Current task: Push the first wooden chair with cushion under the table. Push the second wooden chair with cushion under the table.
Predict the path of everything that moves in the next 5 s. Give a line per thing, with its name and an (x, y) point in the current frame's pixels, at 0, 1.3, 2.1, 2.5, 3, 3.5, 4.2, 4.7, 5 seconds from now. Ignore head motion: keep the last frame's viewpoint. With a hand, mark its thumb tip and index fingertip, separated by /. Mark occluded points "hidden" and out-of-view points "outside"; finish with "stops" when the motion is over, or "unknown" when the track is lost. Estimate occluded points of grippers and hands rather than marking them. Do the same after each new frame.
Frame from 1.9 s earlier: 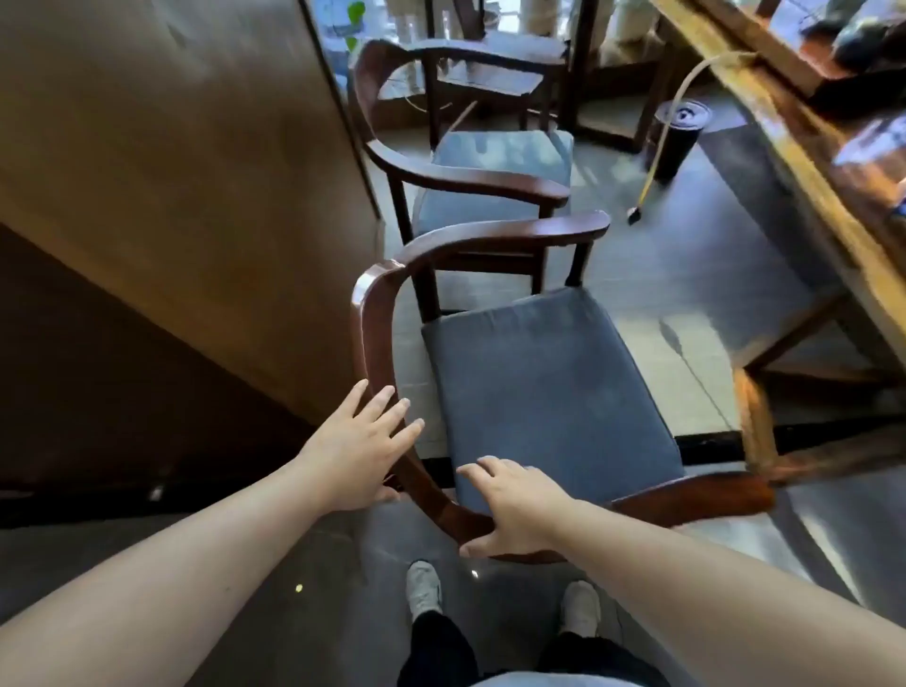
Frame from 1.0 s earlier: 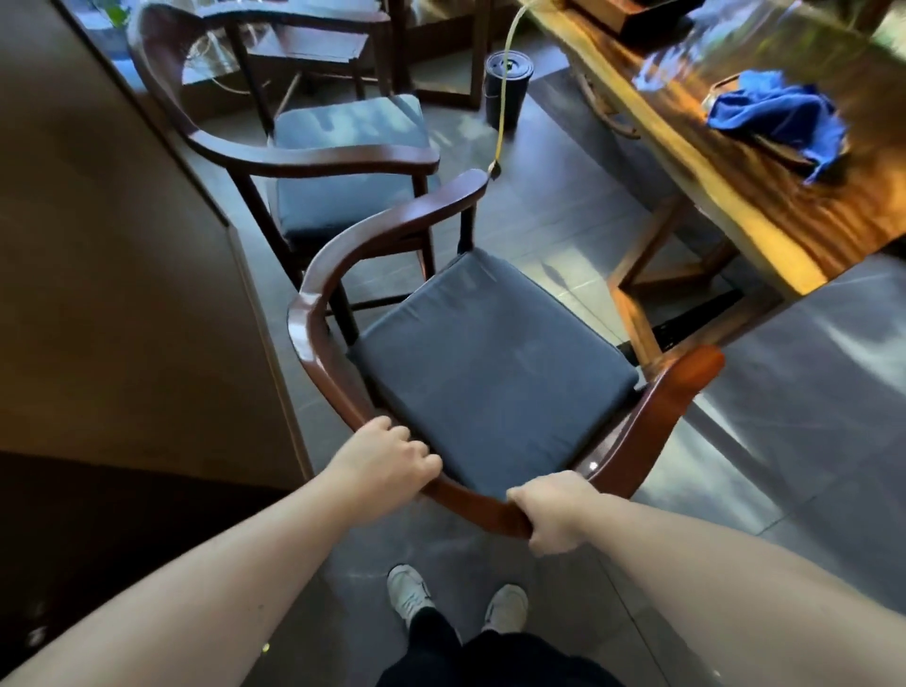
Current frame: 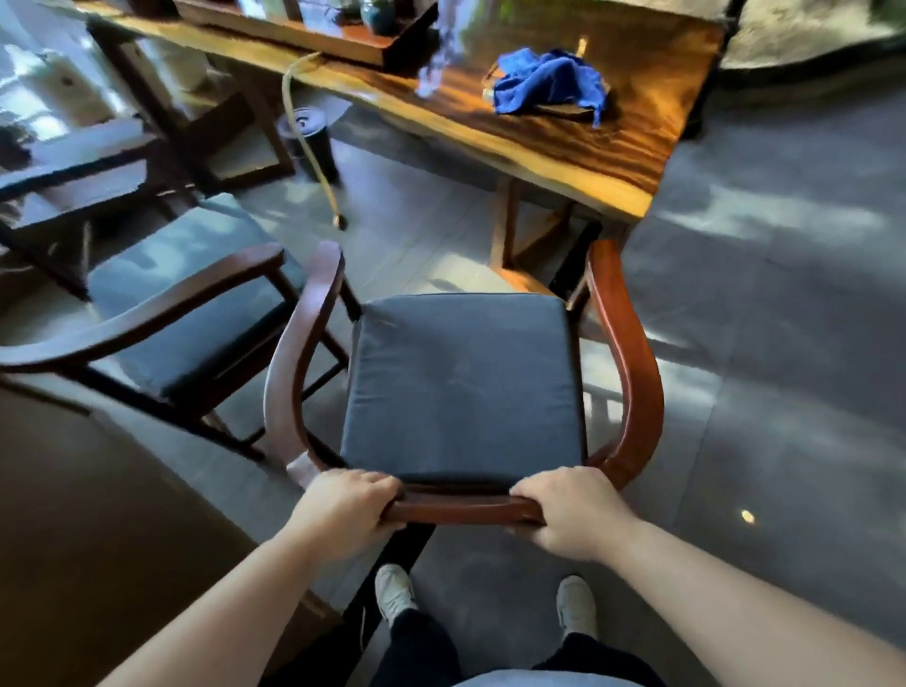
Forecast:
wooden armchair with blue cushion: (464, 390) (437, 326) (481, 327) (484, 328) (493, 307) (497, 305) (511, 272) stops
left hand: (402, 526)/(392, 503) (277, 354)/(301, 337) (340, 341)/(343, 318) (345, 335)/(348, 313) (379, 299)/(379, 284) (388, 295)/(390, 280) (207, 306)/(199, 262) (101, 335)/(85, 300) (91, 328)/(75, 300)
right hand: (507, 525)/(507, 495) (432, 418)/(426, 402) (510, 410)/(494, 399) (482, 398)/(476, 377) (493, 359)/(492, 340) (504, 353)/(502, 335) (301, 285)/(295, 241) (172, 292)/(159, 261) (149, 315)/(133, 289)

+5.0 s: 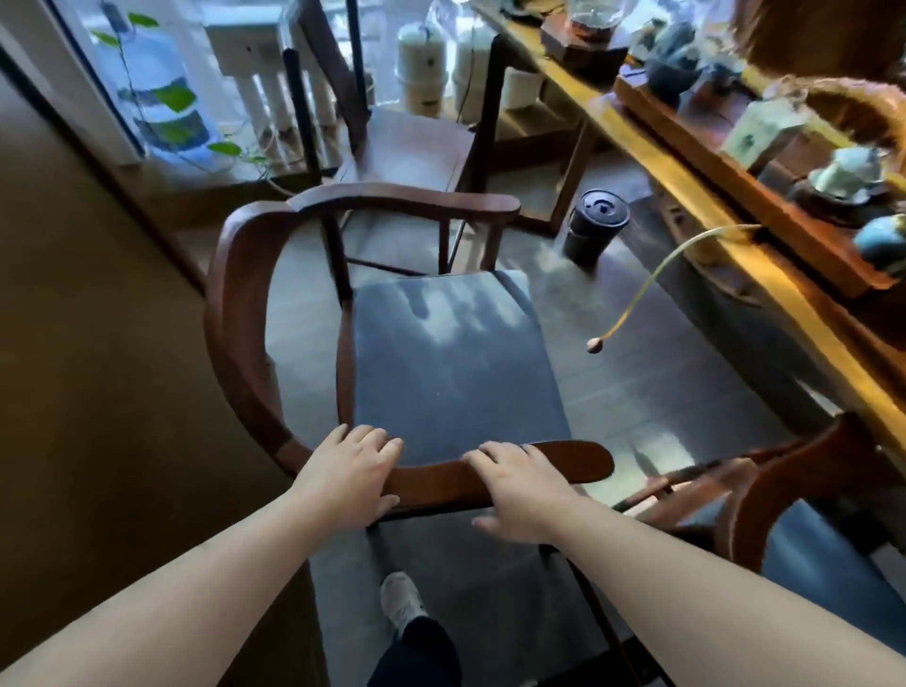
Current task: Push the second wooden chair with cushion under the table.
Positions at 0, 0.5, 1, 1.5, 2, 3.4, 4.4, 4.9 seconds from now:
wooden armchair with blue cushion: (446, 368) (444, 373) (479, 358) (496, 364) (497, 354) (553, 365) (559, 358) (594, 351)
left hand: (404, 489)/(402, 429) (400, 507)/(387, 476) (521, 493)/(503, 466) (525, 488)/(507, 435) (372, 400)/(391, 367) (466, 392)/(466, 370) (447, 323)/(444, 304) (499, 308)/(504, 290)
right hand: (470, 515)/(462, 451) (466, 500)/(466, 467) (576, 473)/(561, 444) (584, 486)/(562, 444) (397, 462)/(411, 426) (505, 475)/(515, 466) (464, 380)/(478, 376) (523, 356)/(542, 352)

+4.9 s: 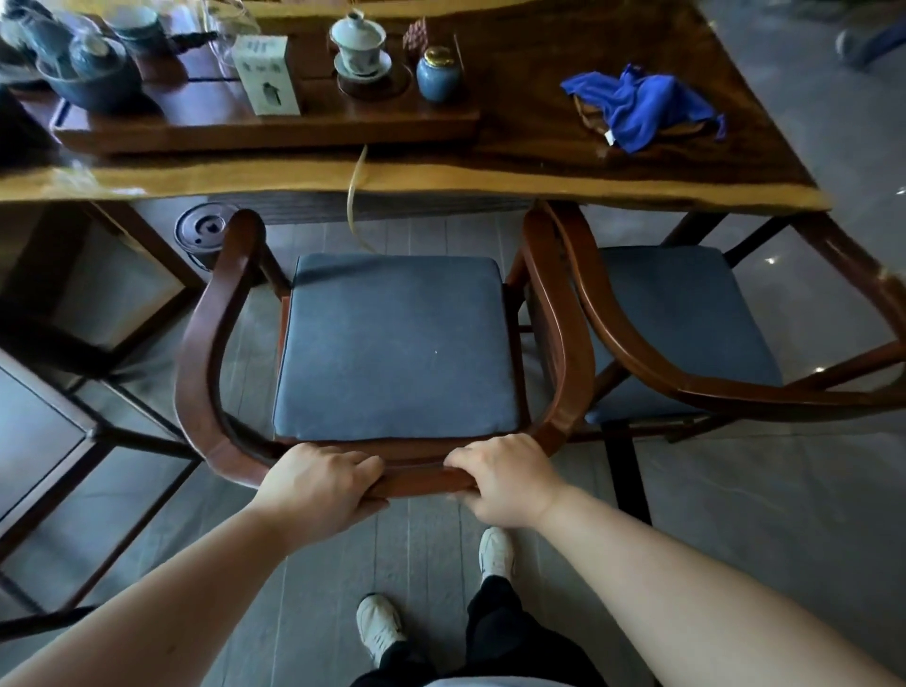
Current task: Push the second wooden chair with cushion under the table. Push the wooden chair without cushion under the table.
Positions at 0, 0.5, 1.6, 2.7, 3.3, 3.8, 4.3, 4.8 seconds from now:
wooden armchair with blue cushion: (396, 347) (400, 327) (404, 311) stops
wooden chair without cushion: (31, 439) (31, 439) (31, 439) (31, 439) (31, 439) outside (16, 454) (23, 453)
left hand: (381, 503)/(355, 483) (383, 456)/(360, 434) (222, 471)/(203, 384) outside outside outside outside outside
right hand: (448, 493)/(445, 463) (440, 444)/(438, 415) (297, 470)/(281, 369) outside outside outside outside outside

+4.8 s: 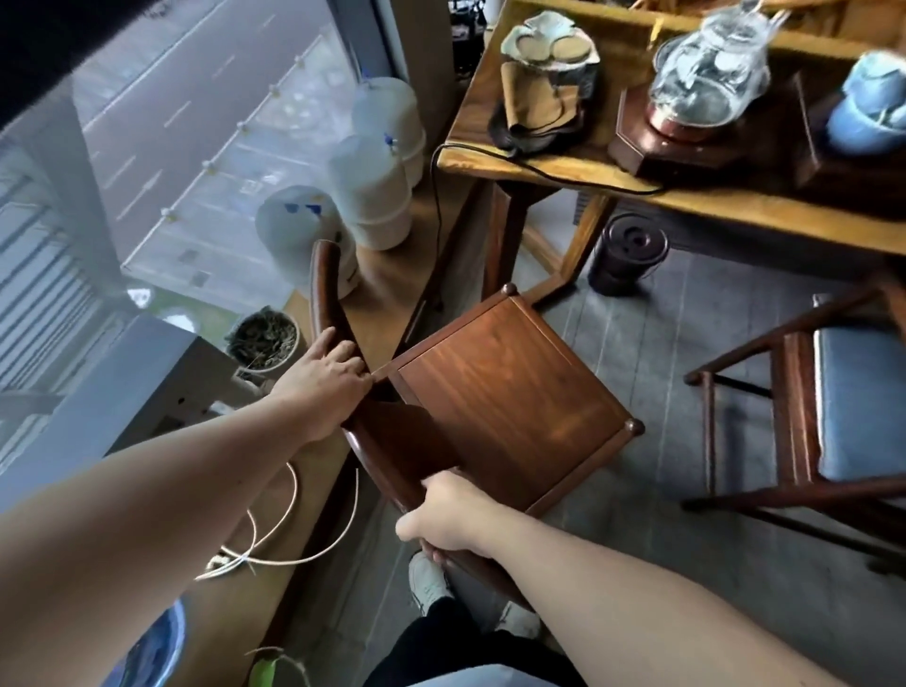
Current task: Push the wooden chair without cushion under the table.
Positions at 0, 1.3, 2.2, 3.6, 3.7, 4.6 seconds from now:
wooden chair without cushion: (495, 404) (570, 421) (599, 417) (639, 370) (641, 370) (651, 364)
left hand: (353, 393)/(375, 374) (554, 532)/(551, 491) (552, 490)/(557, 483) (639, 390)/(647, 393) (644, 388)/(651, 391) (725, 424)/(724, 388)
right hand: (407, 531)/(414, 510) (748, 605)/(740, 584) (807, 609)/(790, 595) (871, 487)/(880, 478) (874, 484)/(882, 474) (867, 483)/(846, 425)

